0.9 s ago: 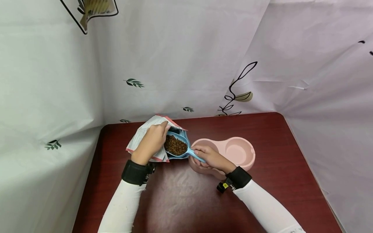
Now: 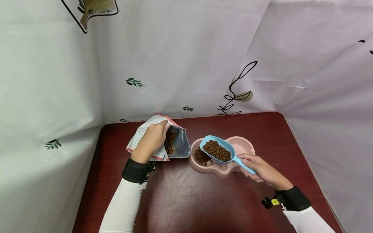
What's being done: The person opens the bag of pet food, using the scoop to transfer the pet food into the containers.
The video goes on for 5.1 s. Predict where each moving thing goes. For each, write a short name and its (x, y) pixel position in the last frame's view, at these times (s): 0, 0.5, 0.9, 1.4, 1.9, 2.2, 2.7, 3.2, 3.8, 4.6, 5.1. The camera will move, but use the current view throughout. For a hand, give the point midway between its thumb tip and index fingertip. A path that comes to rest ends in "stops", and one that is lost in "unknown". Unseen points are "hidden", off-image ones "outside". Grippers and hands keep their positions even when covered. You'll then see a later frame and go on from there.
light blue plastic scoop: (221, 151) (248, 155) (255, 156) (253, 155) (253, 154) (255, 153) (256, 151) (266, 139) (263, 146) (265, 149) (267, 149)
right hand: (241, 162) (264, 165) (272, 165) (269, 163) (270, 163) (269, 163) (271, 161) (278, 154) (272, 160) (266, 162) (279, 163)

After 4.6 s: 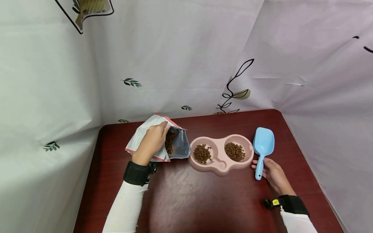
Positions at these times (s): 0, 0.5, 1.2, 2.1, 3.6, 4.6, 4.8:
red and white pet food bag: (159, 138) (158, 138) (158, 139) (171, 145) (177, 143) (179, 137) (179, 137)
left hand: (170, 125) (168, 123) (168, 124) (175, 122) (156, 139) (157, 126) (159, 125)
right hand: (264, 159) (278, 160) (241, 142) (190, 133) (200, 123) (200, 117) (200, 117)

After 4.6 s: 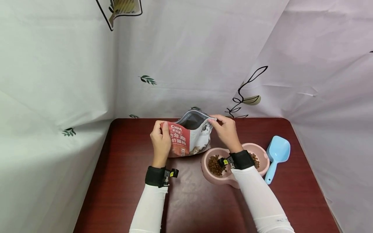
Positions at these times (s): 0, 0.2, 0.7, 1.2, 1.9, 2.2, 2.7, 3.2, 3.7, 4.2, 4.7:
left hand: (168, 123) (171, 122) (170, 122) (172, 123) (180, 122) (180, 123) (181, 122) (184, 122) (187, 122) (188, 121) (192, 121)
right hand: (211, 118) (211, 117) (216, 117) (210, 115) (183, 122) (182, 121) (187, 123) (188, 122) (190, 123) (196, 122) (200, 120)

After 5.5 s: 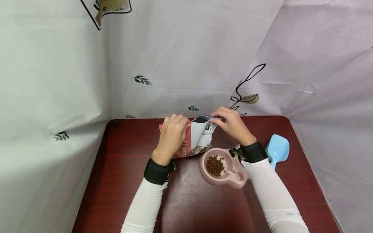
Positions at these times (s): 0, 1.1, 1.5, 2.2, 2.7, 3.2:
right hand: (211, 120) (204, 121) (203, 120) (196, 121) stops

